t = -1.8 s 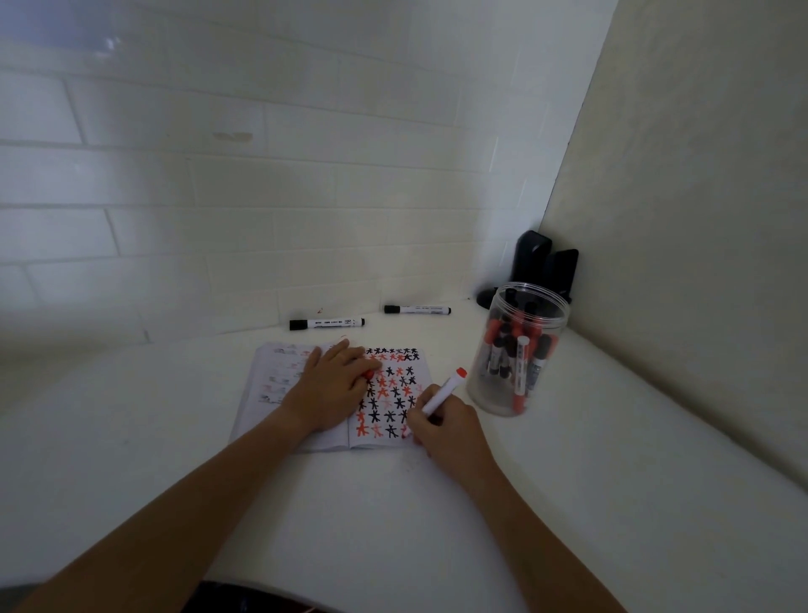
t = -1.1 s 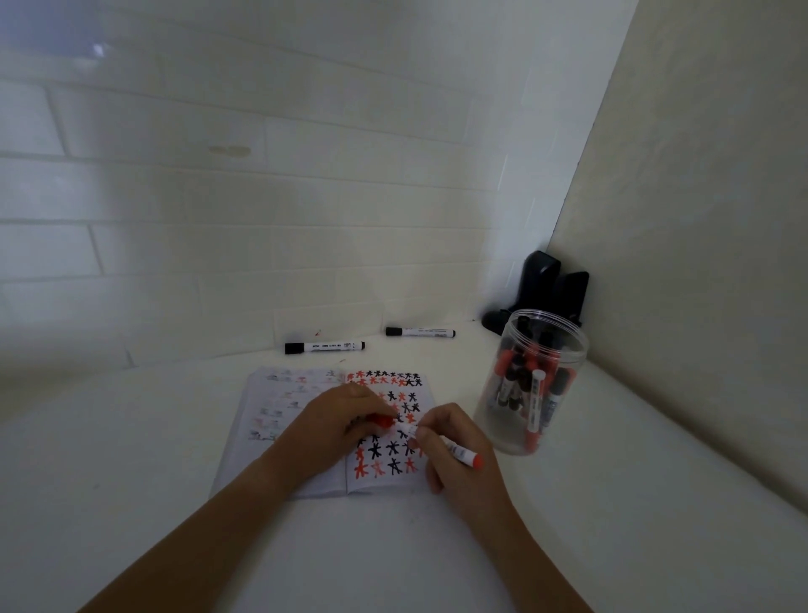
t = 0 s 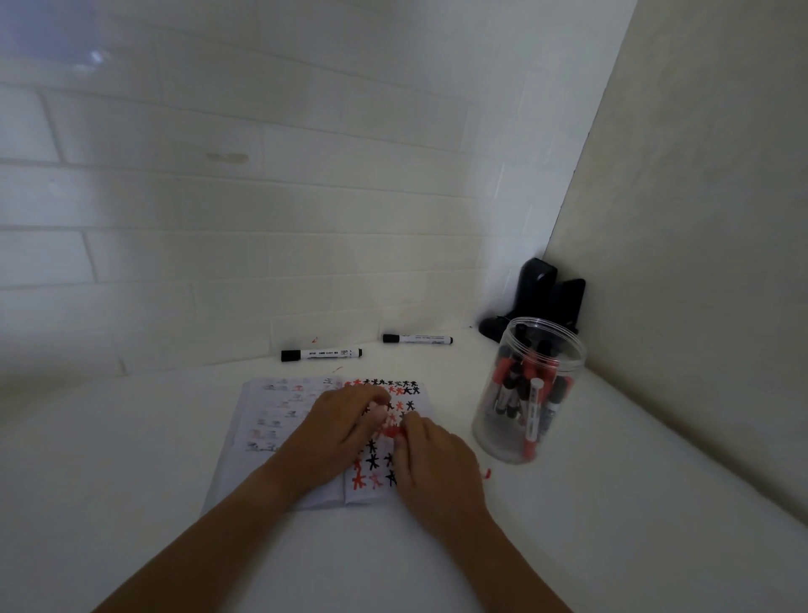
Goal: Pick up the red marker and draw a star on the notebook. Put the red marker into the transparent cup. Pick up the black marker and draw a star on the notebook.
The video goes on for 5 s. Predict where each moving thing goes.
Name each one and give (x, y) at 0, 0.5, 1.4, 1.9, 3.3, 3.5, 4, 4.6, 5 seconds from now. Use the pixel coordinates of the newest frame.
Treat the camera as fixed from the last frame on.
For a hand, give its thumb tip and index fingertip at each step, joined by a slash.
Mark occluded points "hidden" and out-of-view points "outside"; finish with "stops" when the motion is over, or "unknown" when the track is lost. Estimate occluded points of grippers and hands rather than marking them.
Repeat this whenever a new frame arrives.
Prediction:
red marker: (439, 452) (462, 471) (549, 314) hidden (539, 357) stops
black marker: (322, 354) (322, 354) (322, 354) (322, 354) (373, 372) (400, 413) (404, 441) (421, 446) (427, 447)
left hand: (382, 407)/(392, 403) (377, 425)/(388, 410) (378, 441)/(394, 422) (385, 444)/(398, 425) (366, 371)/(371, 366) (389, 409)/(398, 392) (400, 436)/(396, 445) (387, 418)/(385, 430) (374, 422)/(380, 423)
right hand: (399, 432)/(402, 442) (402, 452)/(429, 474) (567, 302)/(571, 299) (525, 328)/(528, 345) (421, 442)/(413, 437) (413, 442)/(416, 419) (400, 455)/(402, 440) (410, 445)/(411, 442) (453, 434)/(434, 405)

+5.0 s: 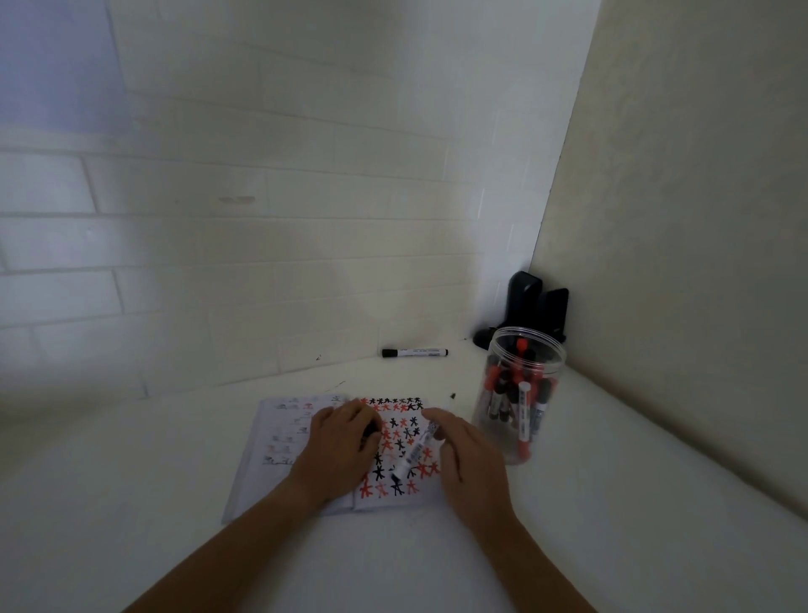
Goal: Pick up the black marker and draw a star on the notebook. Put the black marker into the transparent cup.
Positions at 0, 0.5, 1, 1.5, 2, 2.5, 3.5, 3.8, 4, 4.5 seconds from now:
black marker: (420, 444) (459, 452) (470, 435) (465, 435) (466, 434) (466, 433) (453, 447) (434, 448) (433, 441) (444, 461)
left hand: (375, 428)/(380, 429) (373, 434)/(381, 427) (372, 435)/(381, 427) (374, 435)/(381, 428) (373, 435)/(381, 429) (366, 432)/(376, 426) (390, 435)/(405, 432) (391, 436)/(404, 434) (387, 426)/(399, 426) (388, 422)/(396, 430)
right hand: (445, 434)/(427, 408) (433, 442)/(433, 432) (433, 453)/(444, 465) (434, 456)/(447, 465) (433, 454)/(445, 464) (434, 450)/(449, 465) (427, 437)/(427, 440) (435, 432)/(416, 430) (441, 435)/(438, 438) (393, 449)/(411, 461)

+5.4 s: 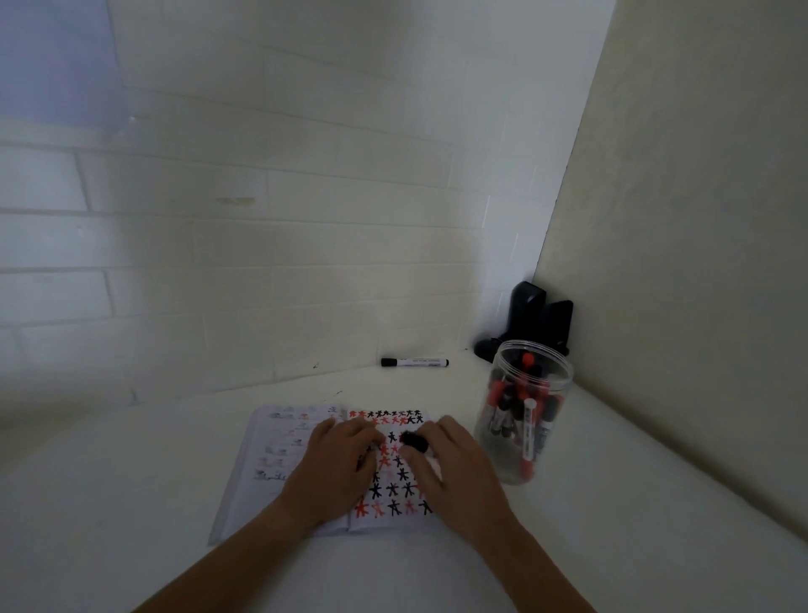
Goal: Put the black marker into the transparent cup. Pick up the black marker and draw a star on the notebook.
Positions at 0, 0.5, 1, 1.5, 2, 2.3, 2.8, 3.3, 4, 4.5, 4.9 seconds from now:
black marker: (439, 452) (542, 307) (527, 354) (518, 357) stops
black marker: (415, 363) (415, 363) (419, 358) (412, 366) (396, 422) (390, 459) (390, 469) (403, 468) (424, 468) (470, 470) (489, 450)
left hand: (373, 448)/(385, 436) (387, 425)/(391, 416) (396, 378)/(398, 346) (392, 369)/(389, 373) (373, 422)/(379, 422) (380, 454)/(383, 458) (387, 467)/(379, 470) (383, 476)/(380, 474) (368, 435)/(366, 445) (367, 446)/(375, 426) (367, 447)/(375, 430)
right hand: (401, 445)/(414, 448) (535, 297)/(554, 284) (523, 330)/(526, 352) (531, 330)/(530, 358) (446, 388)/(442, 381) (391, 481)/(397, 473) (384, 482)/(387, 464) (383, 483)/(388, 464) (415, 459)/(416, 424) (442, 444)/(445, 456) (440, 455)/(451, 477)

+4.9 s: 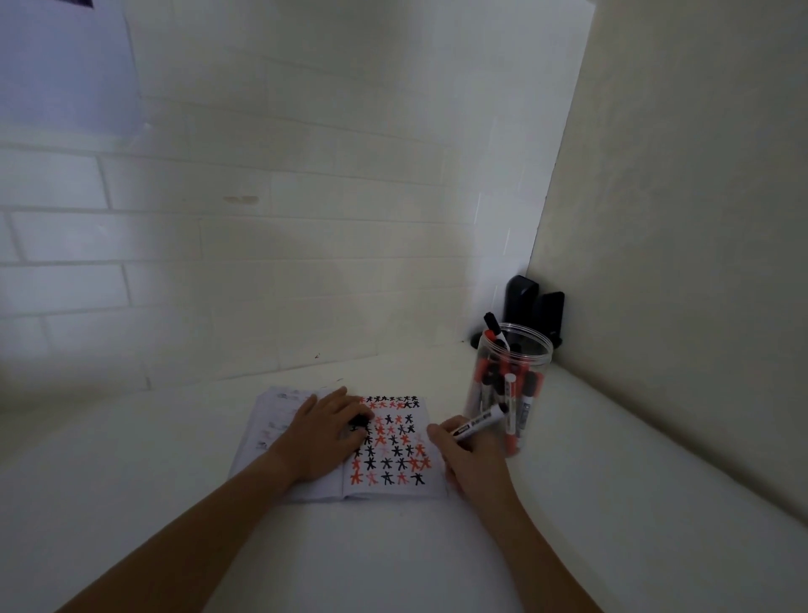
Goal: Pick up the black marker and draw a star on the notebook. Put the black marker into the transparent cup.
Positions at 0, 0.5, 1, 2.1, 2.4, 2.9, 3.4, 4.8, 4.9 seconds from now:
black marker: (476, 425) (479, 430) (478, 430) (469, 429) (471, 429) (429, 439) (402, 435) (423, 400) (455, 382)
right hand: (432, 431)/(441, 451) (442, 444)/(452, 459) (442, 445)/(453, 458) (433, 452)/(449, 463) (430, 445)/(443, 459) (410, 424)/(400, 427) (406, 423)/(388, 417) (419, 411)/(428, 413) (441, 385)/(445, 385)

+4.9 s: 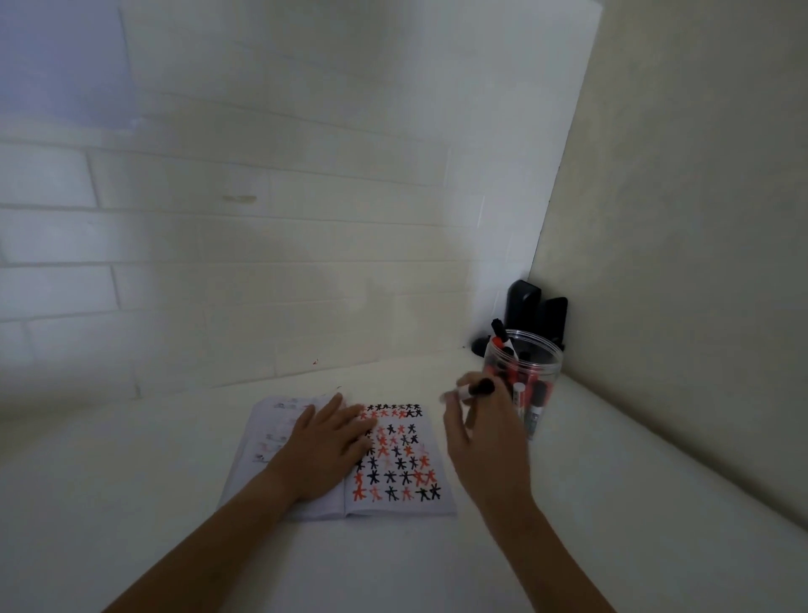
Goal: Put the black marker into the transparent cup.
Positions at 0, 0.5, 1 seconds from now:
black marker: (465, 392) (543, 326) (529, 341)
right hand: (450, 394)/(453, 394) (537, 329)/(539, 295) (513, 346)/(514, 364)

